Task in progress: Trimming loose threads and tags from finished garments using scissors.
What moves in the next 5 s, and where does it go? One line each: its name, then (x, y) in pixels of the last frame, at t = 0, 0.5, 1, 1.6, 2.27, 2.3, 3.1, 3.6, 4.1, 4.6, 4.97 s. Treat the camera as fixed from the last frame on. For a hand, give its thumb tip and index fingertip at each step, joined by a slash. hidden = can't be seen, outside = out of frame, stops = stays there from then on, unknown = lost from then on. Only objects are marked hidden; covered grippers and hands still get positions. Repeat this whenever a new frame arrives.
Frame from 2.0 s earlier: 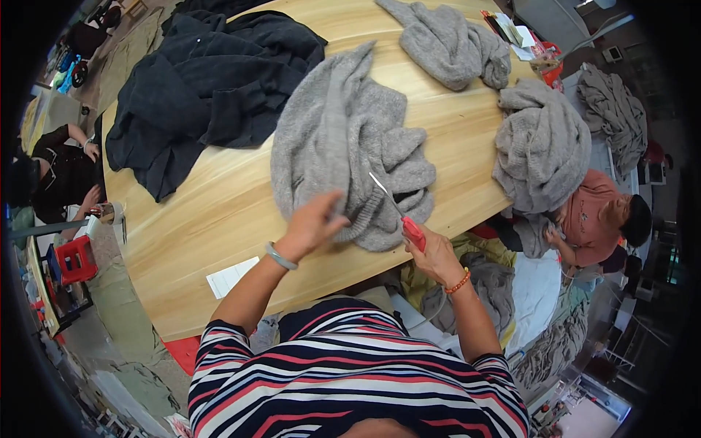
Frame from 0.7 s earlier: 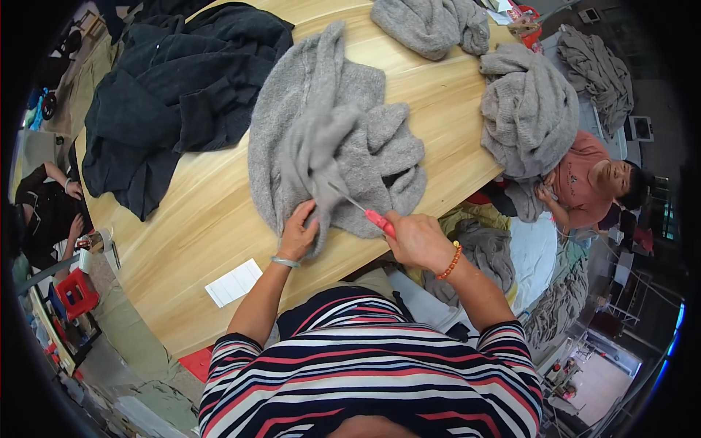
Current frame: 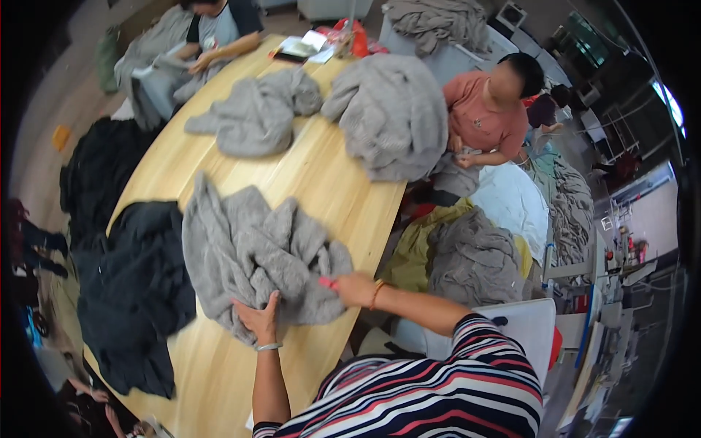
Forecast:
red-handled tool with long metal tip and hose: (329, 284) (383, 221) (455, 161) (436, 199) (371, 255) (369, 256) (401, 236) (376, 251) (391, 283) (369, 319) (370, 287)
gray knit sweater: (261, 257) (295, 196) (405, 56) (385, 99) stops
gray knit sweater: (257, 112) (257, 112) (257, 112) (253, 113) (290, 294) (290, 293) (328, 269) stops
gray knit sweater: hidden hidden hidden hidden (265, 143) (265, 143) (266, 135) (271, 232) (264, 238) (262, 238) (259, 232)
left hand: (278, 297)/(231, 296) (285, 206)/(268, 181) (392, 21)/(368, 20) (242, 179)/(238, 168) (281, 408)/(278, 402) (279, 408)/(276, 402) (254, 180)/(252, 166) (314, 348)/(300, 329) (327, 263)/(319, 238) (295, 282)/(289, 268) (305, 245)/(289, 226)
right hand: (341, 294)/(340, 290) (383, 229)/(370, 212) (444, 167)/(443, 154) (431, 205)/(426, 194) (371, 262)/(367, 247) (369, 264)/(365, 248) (401, 243)/(395, 227) (378, 259)/(372, 241) (395, 294)/(388, 272) (381, 326)/(369, 311) (375, 299)/(368, 279)

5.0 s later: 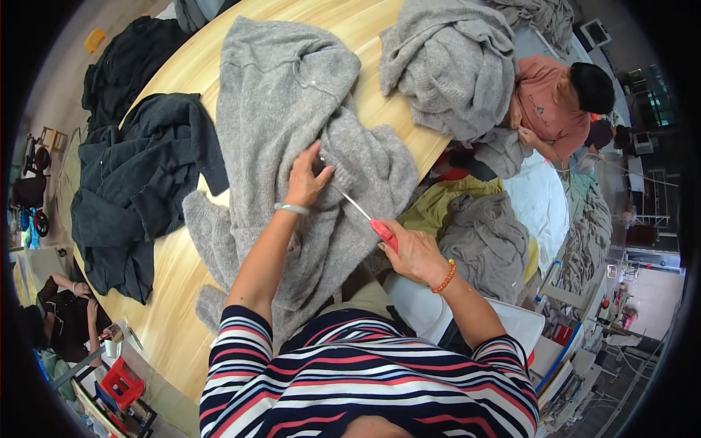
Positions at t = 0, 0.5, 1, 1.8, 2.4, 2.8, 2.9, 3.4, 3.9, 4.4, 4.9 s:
red-handled tool with long metal tip and hose: (383, 232) (386, 242) (402, 209) (405, 208) (377, 201) (353, 240) (359, 261) (337, 266) (345, 253) (273, 207) outside
gray knit sweater: (279, 142) (286, 141) (275, 142) (255, 124) (257, 190) (262, 194) (263, 187) (259, 196) (250, 206) (255, 160) outside
left hand: (326, 167)/(314, 143) (324, 181)/(326, 184) (218, 229)/(230, 218) (264, 155)/(267, 146) (275, 281)/(271, 272) (279, 225)/(259, 201) (283, 236)/(267, 208) (280, 251)/(276, 230) (211, 274)/(200, 266) (180, 229)/(173, 211) (451, 41)/(455, 29)
right hand: (384, 247)/(384, 223) (393, 252)/(391, 234) (396, 223)/(395, 202) (401, 218)/(397, 199) (377, 211)/(372, 192) (362, 253)/(354, 235) (367, 271)/(364, 255) (351, 275)/(352, 262) (351, 267)/(346, 248) (285, 212)/(296, 209) outside

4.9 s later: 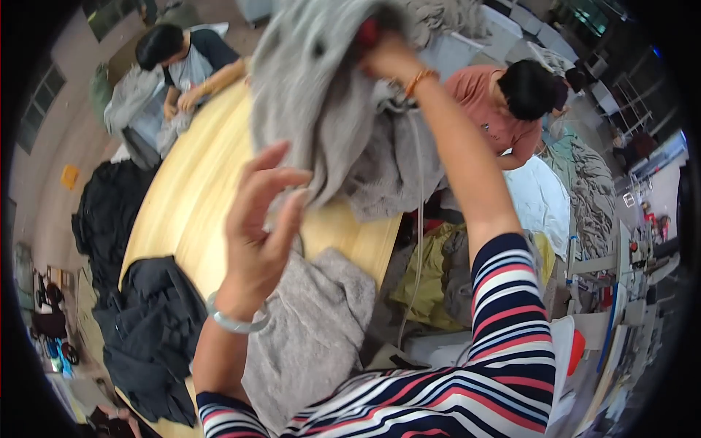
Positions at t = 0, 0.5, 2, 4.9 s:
red-handled tool with long metal tip and hose: (368, 33) (380, 219) (314, 288) (332, 354)
gray knit sweater: (307, 323) (307, 323) (237, 318) (249, 355)
gray knit sweater: (312, 93) (336, 128) stops
left hand: (303, 206)/(302, 187) (274, 367)/(252, 351) (246, 322)/(230, 310) (272, 322)/(271, 316)
right hand: (361, 59)/(365, 57) (379, 231)/(368, 212) (314, 302)/(312, 275) (339, 362)/(341, 350)

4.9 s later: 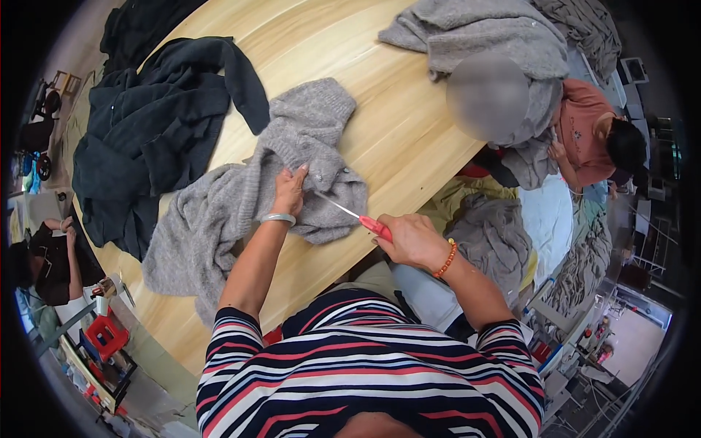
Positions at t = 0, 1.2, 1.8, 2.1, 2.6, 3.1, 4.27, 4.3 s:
red-handled tool with long metal tip and hose: (375, 228) (423, 196) (418, 187) (406, 194) (341, 193) (362, 228) (342, 229) (347, 230)
gray knit sweater: (263, 192) (278, 172) (293, 152) (294, 154) (289, 155) (274, 158) (268, 157) (268, 157)
left hand: (308, 165)/(307, 159) (301, 115)/(279, 94) (244, 198)/(250, 172) (242, 230)/(220, 210) (289, 215)/(293, 201) (294, 203)/(284, 178) (269, 183)/(254, 165) (272, 183)/(257, 166)
right hand: (379, 240)/(385, 229) (414, 206)/(415, 193) (407, 197)/(410, 191) (399, 203)/(400, 193) (341, 216)/(331, 192) (359, 240)/(364, 226) (343, 240)/(353, 231) (348, 243)/(357, 234)

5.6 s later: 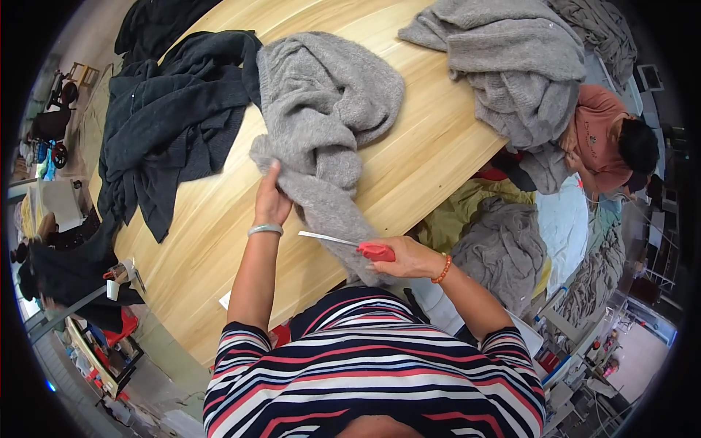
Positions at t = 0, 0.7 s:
red-handled tool with long metal tip and hose: (375, 252) (420, 222)
gray knit sweater: (323, 137) (339, 132)
left hand: (270, 159)/(283, 152) (294, 143)/(260, 132)
right hand: (370, 269)/(361, 249) (411, 229)/(415, 220)

